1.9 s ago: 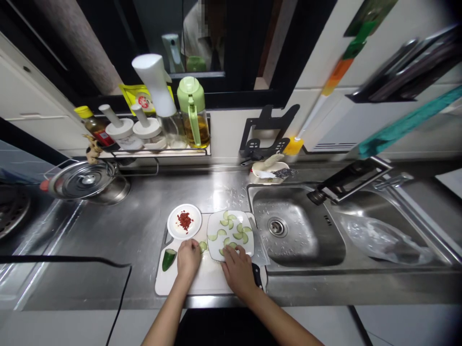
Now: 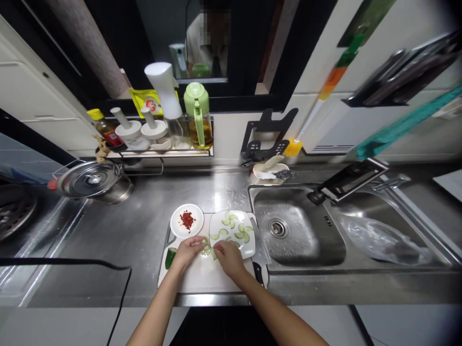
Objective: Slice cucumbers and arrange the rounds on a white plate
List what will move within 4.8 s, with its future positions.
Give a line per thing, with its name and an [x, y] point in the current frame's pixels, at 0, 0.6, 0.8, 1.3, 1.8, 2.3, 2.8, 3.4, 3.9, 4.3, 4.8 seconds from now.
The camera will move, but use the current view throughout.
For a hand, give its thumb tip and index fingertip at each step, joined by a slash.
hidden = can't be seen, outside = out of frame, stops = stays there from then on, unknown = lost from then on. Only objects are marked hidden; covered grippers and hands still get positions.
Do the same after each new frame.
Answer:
thin cucumber slice: [206, 241] [217, 234] [218, 233] [218, 233] [217, 232] stops
thin cucumber slice: [214, 253] [222, 243] [222, 241] [221, 241] [221, 240] hidden hidden [221, 239] stops
left hand: [206, 243]/[205, 239] [213, 229]/[216, 229] [214, 228]/[216, 228] [214, 227]/[217, 227] [214, 226]/[216, 226] [215, 229]/[217, 232] [211, 229]/[215, 228] [188, 229]/[188, 232] [191, 230]/[193, 232] [214, 234]/[216, 238] [218, 236]/[219, 239]
right hand: [218, 248]/[215, 249] [226, 237]/[224, 236] [225, 237]/[224, 238] [225, 237]/[223, 239] [224, 240]/[223, 241] [221, 249]/[218, 244] [222, 250]/[219, 244] [222, 257]/[220, 254] [225, 255]/[222, 252] [227, 244]/[224, 241] [225, 242]/[221, 237]

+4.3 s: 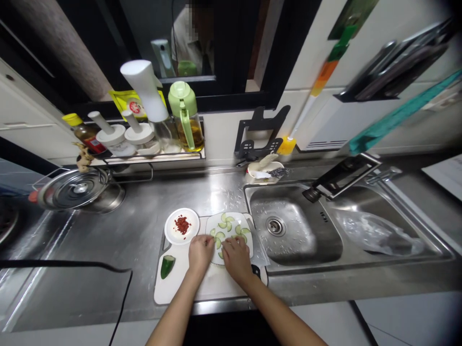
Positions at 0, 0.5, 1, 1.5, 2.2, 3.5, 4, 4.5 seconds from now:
left hand: [210, 239]/[212, 242] [214, 240]/[216, 243] [213, 239]/[215, 243] [213, 240]/[214, 243] [214, 240]/[215, 245] [182, 237]/[184, 236] [180, 233]/[181, 233] [181, 233]/[183, 235]

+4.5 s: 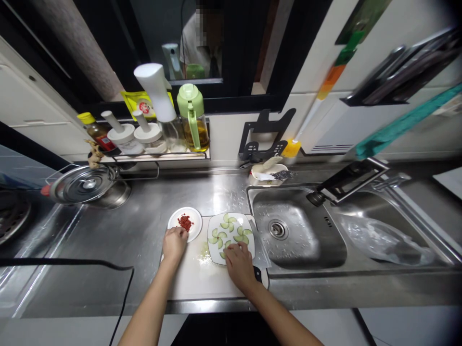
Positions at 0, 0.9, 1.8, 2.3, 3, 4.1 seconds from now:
left hand: [183, 231]/[186, 233] [220, 226]/[221, 228] [226, 223]/[227, 227] [226, 224]/[227, 226] [193, 231]/[195, 230] [177, 230]/[178, 231]
right hand: [228, 255]/[224, 253] [237, 239]/[233, 234] [234, 230]/[230, 224] [234, 230]/[230, 224] [236, 237]/[232, 233] [233, 251]/[229, 247]

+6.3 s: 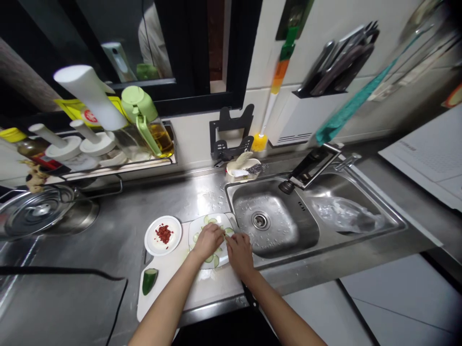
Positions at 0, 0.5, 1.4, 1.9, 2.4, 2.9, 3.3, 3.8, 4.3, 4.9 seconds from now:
left hand: [222, 235]/[225, 233] [179, 244]/[181, 240] [156, 239]/[159, 238] [180, 251]/[184, 250] [209, 255]/[212, 257] [209, 256]/[213, 257] [209, 256]/[212, 257] [208, 256]/[211, 257] [191, 259]/[189, 252] [197, 261]/[195, 255]
right hand: [230, 244]/[225, 238] [222, 250]/[217, 246] [216, 255]/[212, 254] [226, 253]/[222, 251] [220, 261]/[214, 254] [218, 261]/[213, 255] [218, 261]/[213, 256] [220, 260]/[214, 254] [233, 255]/[230, 243] [235, 246]/[232, 244]

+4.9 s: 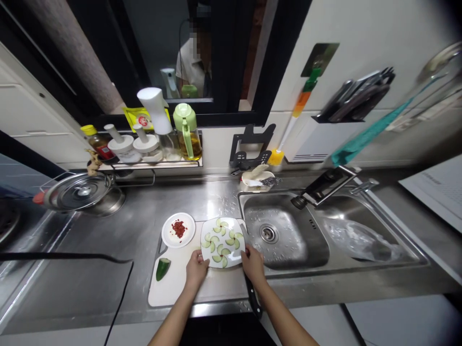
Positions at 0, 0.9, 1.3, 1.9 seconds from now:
white square plate: [222, 242] [214, 249] stops
left hand: [207, 259]/[205, 254] [198, 266]/[193, 258] stops
right hand: [244, 251]/[241, 249] [237, 256]/[236, 255] [232, 260]/[236, 254] [226, 263]/[230, 248]

